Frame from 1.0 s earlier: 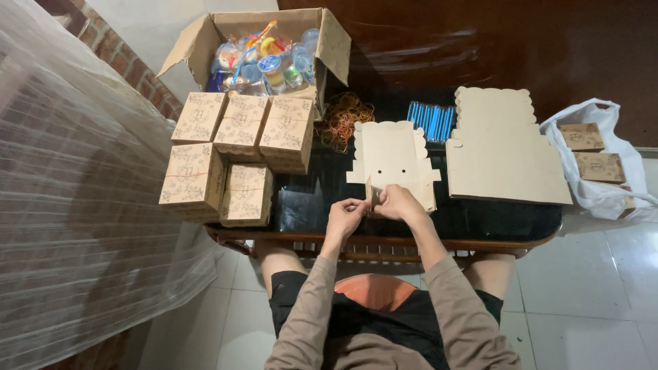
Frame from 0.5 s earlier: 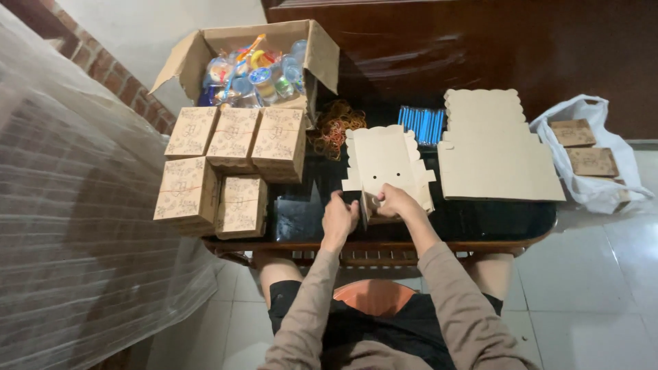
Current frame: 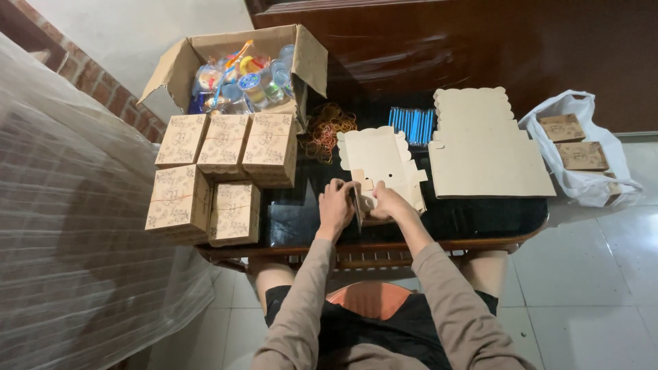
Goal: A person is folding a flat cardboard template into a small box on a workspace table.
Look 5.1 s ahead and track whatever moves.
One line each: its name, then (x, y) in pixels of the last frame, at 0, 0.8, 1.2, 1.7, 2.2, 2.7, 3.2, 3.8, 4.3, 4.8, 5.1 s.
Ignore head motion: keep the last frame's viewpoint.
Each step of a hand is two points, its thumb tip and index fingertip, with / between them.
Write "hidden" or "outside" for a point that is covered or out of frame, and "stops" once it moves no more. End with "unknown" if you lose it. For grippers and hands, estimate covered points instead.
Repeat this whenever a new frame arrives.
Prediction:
left hand: (349, 199)/(355, 189) (354, 185)/(353, 176) (354, 186)/(353, 176) (355, 185)/(353, 176) (353, 186)/(350, 174) (351, 181)/(336, 170) (400, 208)/(405, 204) (401, 201)/(409, 201) (403, 200)/(406, 199) (404, 201)/(403, 200) (401, 198)/(400, 198)
right hand: (367, 222)/(376, 200) (433, 170)/(431, 170) (422, 176)/(418, 170) (418, 185)/(405, 171) (422, 185)/(405, 177) (419, 184)/(414, 168) (421, 184)/(413, 167) (399, 148)/(421, 160) (405, 160)/(421, 161) (388, 165)/(410, 167) (400, 167)/(410, 167)

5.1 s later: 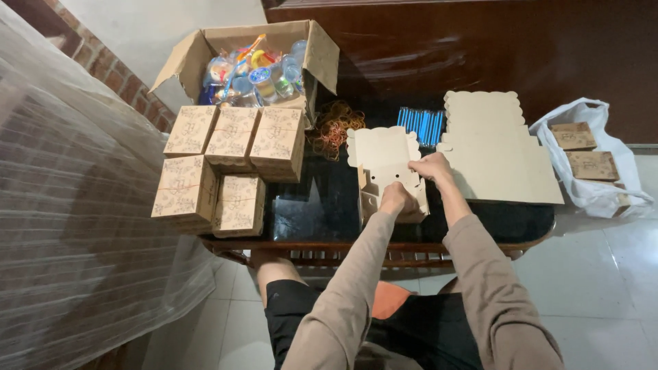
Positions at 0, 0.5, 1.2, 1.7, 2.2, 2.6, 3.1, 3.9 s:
left hand: (407, 199)/(407, 199) (415, 205)/(411, 202) (423, 180)/(403, 190) (421, 181)/(414, 192) (417, 181)/(416, 182) (417, 179)/(416, 182) (413, 177)/(412, 182) (411, 176)/(410, 181)
right hand: (407, 168)/(418, 168) (407, 167)/(419, 164) (420, 172)/(417, 185) (423, 179)/(425, 192) (418, 178)/(418, 182) (425, 176)/(422, 181) (425, 178)/(426, 181) (416, 179)/(420, 187)

